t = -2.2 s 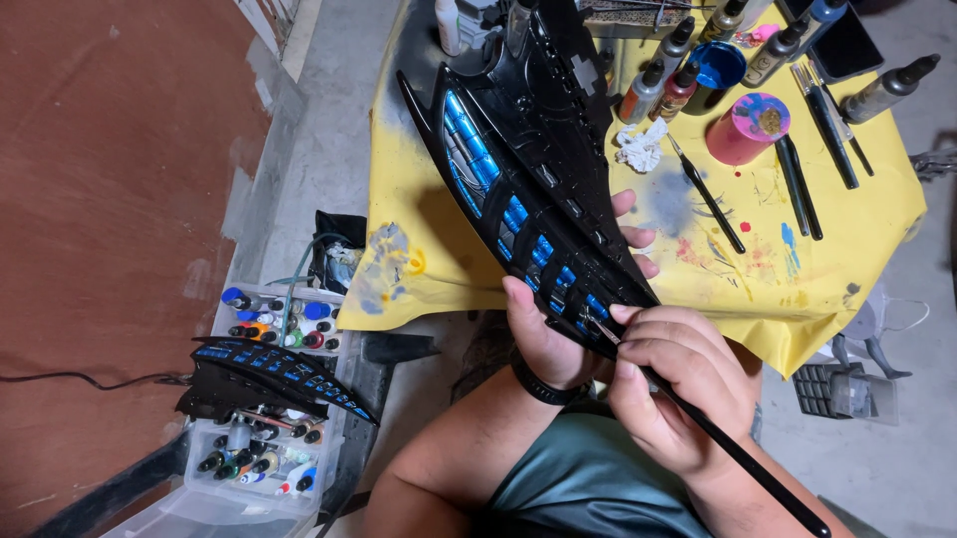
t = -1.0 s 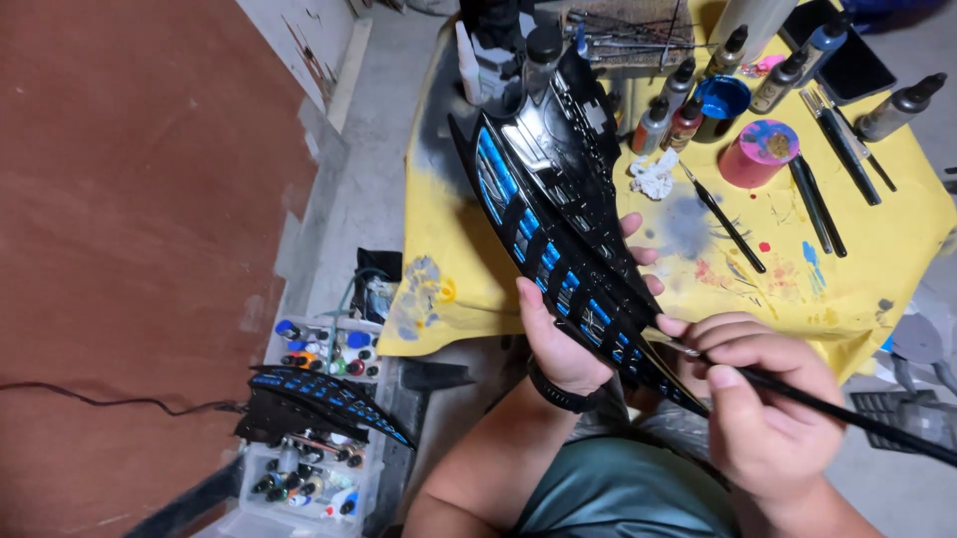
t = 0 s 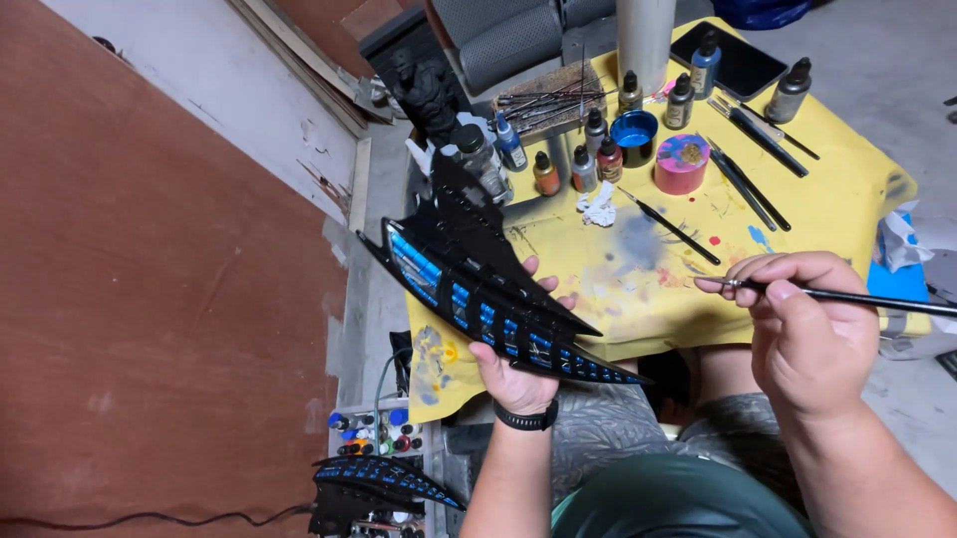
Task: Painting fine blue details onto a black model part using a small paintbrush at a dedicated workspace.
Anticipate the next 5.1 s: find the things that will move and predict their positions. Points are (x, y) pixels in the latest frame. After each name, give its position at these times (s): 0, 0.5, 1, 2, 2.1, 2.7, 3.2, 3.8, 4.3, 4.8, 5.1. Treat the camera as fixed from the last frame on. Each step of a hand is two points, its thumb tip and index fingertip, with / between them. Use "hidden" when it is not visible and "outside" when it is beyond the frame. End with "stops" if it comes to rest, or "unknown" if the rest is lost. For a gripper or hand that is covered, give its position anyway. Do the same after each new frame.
black wing-shaped model part with blue panels: (471, 281) (464, 285) (459, 291) (460, 299) stops
long black fine-tipped paintbrush: (845, 296) (817, 289) (793, 293) (695, 438) (692, 439) (675, 434) (667, 432) (673, 431) (667, 431) (676, 429) (675, 430)
left hand: (477, 346)/(512, 267) (464, 349)/(500, 271) (454, 353)/(496, 271) (457, 377)/(508, 288) stops
right hand: (777, 281)/(763, 280) (788, 276)/(777, 280) (780, 293)/(770, 283) (610, 414)/(614, 411) (607, 414)/(610, 410) (597, 414)/(600, 407) (591, 413)/(594, 406) (596, 412)/(599, 406) (589, 411)/(594, 404) (599, 410)/(601, 404) (598, 410)/(600, 405)

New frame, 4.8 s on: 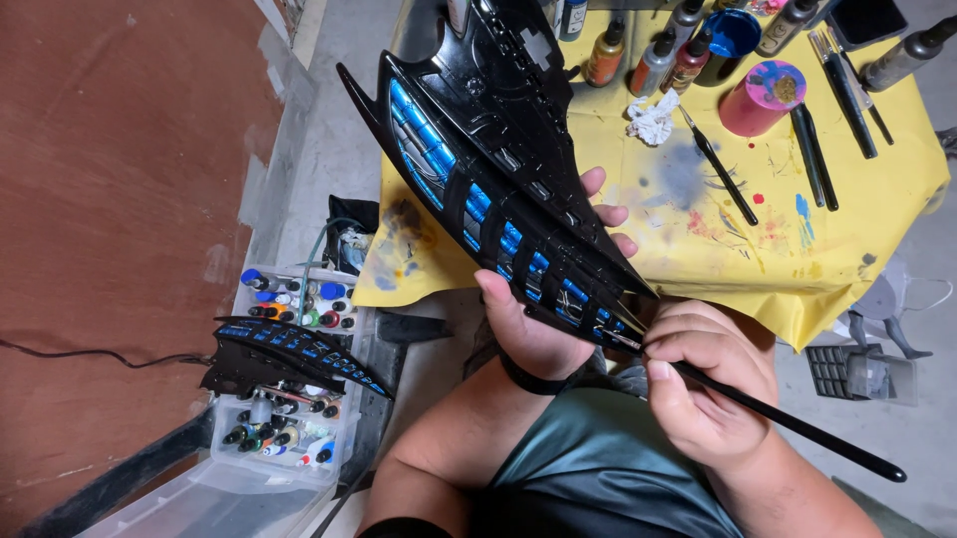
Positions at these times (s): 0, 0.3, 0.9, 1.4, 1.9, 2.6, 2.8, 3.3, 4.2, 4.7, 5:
black wing-shaped model part with blue panels: (502, 173) (503, 174) (503, 173) (497, 176) (484, 169) (488, 179) (485, 179) (481, 197) (526, 222) (544, 206) (560, 179)
long black fine-tipped paintbrush: (754, 403) (751, 404) (755, 405) (820, 384) (835, 397) (865, 399) (869, 398) (715, 339) (723, 338) (731, 336) (799, 312)
left hand: (481, 279)/(572, 183) (481, 280)/(574, 183) (482, 279)/(572, 184) (469, 249)/(545, 167) (455, 238)/(523, 159) (461, 241)/(533, 159) (464, 247)/(535, 161) (459, 263)/(482, 173) (491, 297)/(563, 160) (457, 257)/(567, 126) (455, 199)/(557, 88)
right hand: (653, 359)/(654, 351) (651, 358)/(653, 352) (654, 358)/(657, 351) (732, 360)/(730, 352) (740, 368)/(737, 359) (768, 367)/(759, 358) (772, 366)/(765, 356) (665, 320)/(682, 290) (667, 323)/(691, 299) (675, 317)/(702, 296) (732, 313)/(765, 277)

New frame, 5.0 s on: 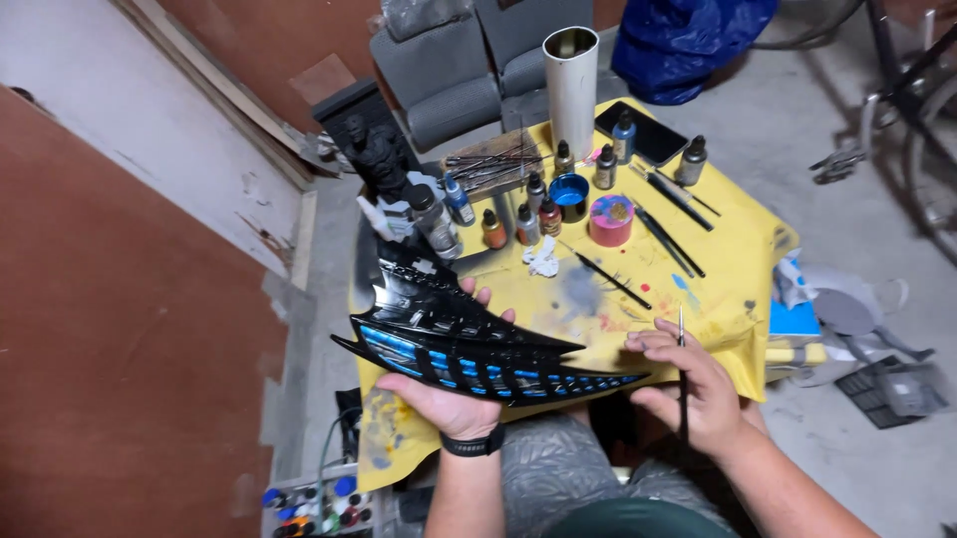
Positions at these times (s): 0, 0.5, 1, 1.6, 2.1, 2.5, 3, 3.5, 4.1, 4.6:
black wing-shaped model part with blue panels: (456, 341) (466, 323) (466, 330) (462, 331) (459, 339) (468, 347) (507, 344) (521, 347) stops
long black fine-tipped paintbrush: (683, 374) (702, 215) (678, 208) (690, 257) (672, 425) (650, 467) (653, 444) (638, 474) (630, 482) (628, 483)
left hand: (382, 382)/(436, 284) (409, 352)/(468, 281) (414, 355)/(487, 290) (406, 366)/(468, 290) (403, 382)/(480, 293) (403, 395)/(489, 305) (431, 358)/(527, 301) (444, 350)/(543, 307) stops
right hand: (640, 391)/(646, 355) (663, 215)/(660, 210) (649, 207)/(643, 208) (660, 254)/(664, 244) (620, 423)/(622, 402) (582, 459)/(581, 452) (587, 440)/(583, 434) (574, 455)/(576, 447) (564, 458)/(568, 449) (564, 458)/(566, 449)

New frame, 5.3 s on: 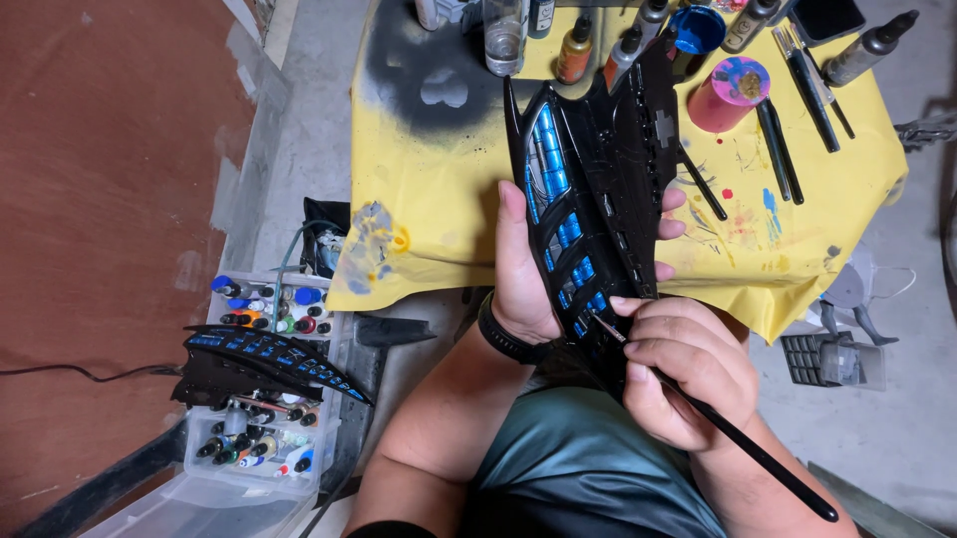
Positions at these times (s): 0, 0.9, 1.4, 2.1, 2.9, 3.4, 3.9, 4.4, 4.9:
long black fine-tipped paintbrush: (713, 415) (714, 417) (715, 417) (713, 417) (717, 417) (715, 417) (713, 417) (717, 417) (791, 389)
left hand: (502, 188)/(650, 173) (501, 189)/(651, 173) (502, 188)/(653, 171) (501, 188)/(651, 173) (500, 189)/(650, 173) (501, 190)/(648, 174) (502, 189)/(649, 174) (502, 191)/(648, 173) (483, 190)/(633, 162)
right hand: (635, 364)/(634, 352) (635, 365)/(634, 354) (635, 364)/(635, 353) (635, 364)/(633, 352) (634, 363)/(635, 352) (631, 362)/(633, 352) (633, 360)/(634, 353) (632, 363)/(633, 352) (706, 365)/(695, 355)

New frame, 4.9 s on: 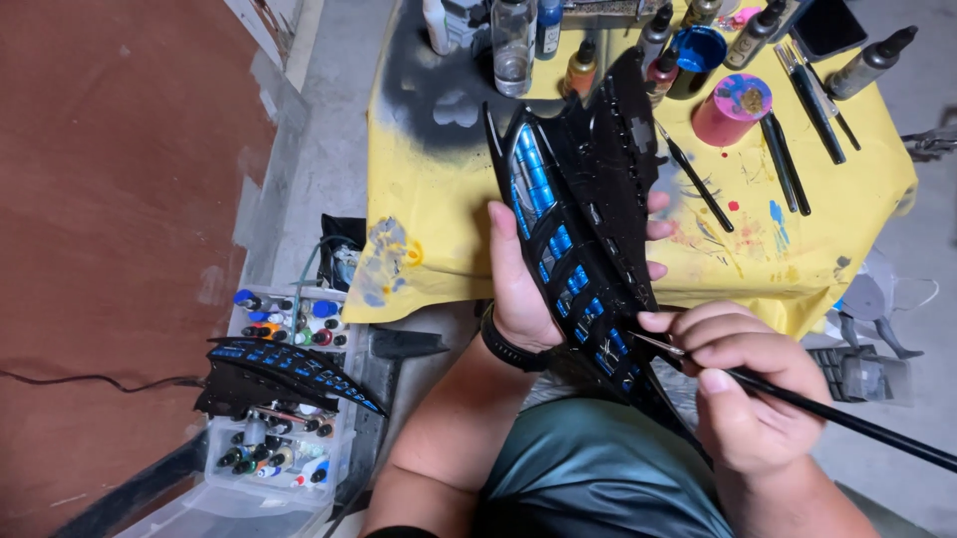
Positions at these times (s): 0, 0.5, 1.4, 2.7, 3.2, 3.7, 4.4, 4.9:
black wing-shaped model part with blue panels: (591, 227) (487, 274) (426, 321) hidden (443, 358) stops
long black fine-tipped paintbrush: (792, 398) (737, 456) (732, 460) (745, 460) stops
left hand: (491, 208)/(635, 179) (416, 326)/(498, 127) (437, 319)/(433, 241) unknown
right hand: (709, 374)/(698, 364) (687, 445)/(690, 419) (671, 437)/(664, 418) (658, 417)/(660, 403) stops

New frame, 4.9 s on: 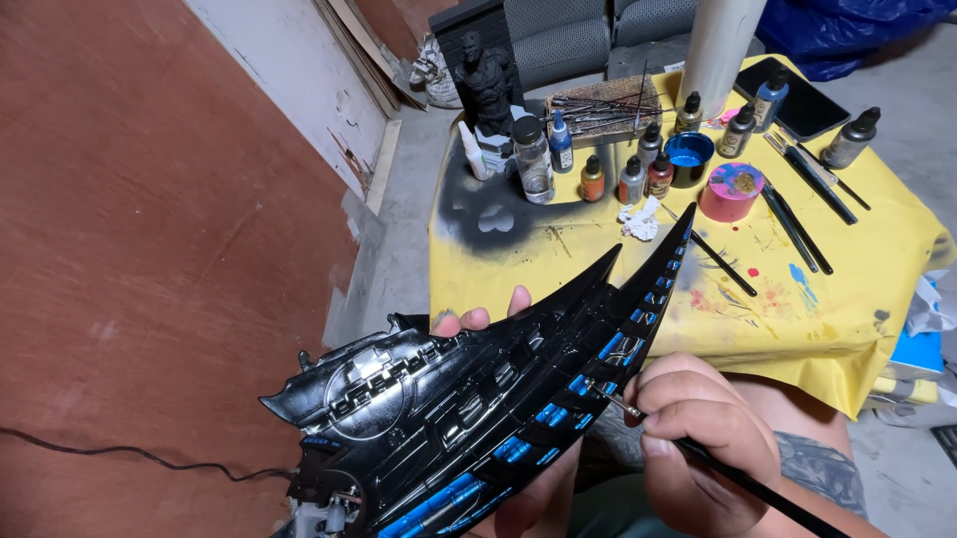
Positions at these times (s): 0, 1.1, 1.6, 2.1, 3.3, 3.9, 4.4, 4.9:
black wing-shaped model part with blue panels: (487, 398) hidden hidden (501, 411) (505, 326) (581, 325) (600, 338) (606, 336)
long black fine-tipped paintbrush: (721, 468) (778, 463) (773, 456) (776, 451) (804, 415) (794, 441) (761, 464) (753, 465)
right hand: (652, 438)/(655, 425) (679, 446)/(673, 428) (670, 439)/(665, 424) (673, 430)/(669, 419) (711, 405)/(709, 396) (703, 427)/(702, 418) (678, 430)/(686, 423) (671, 431)/(673, 427)

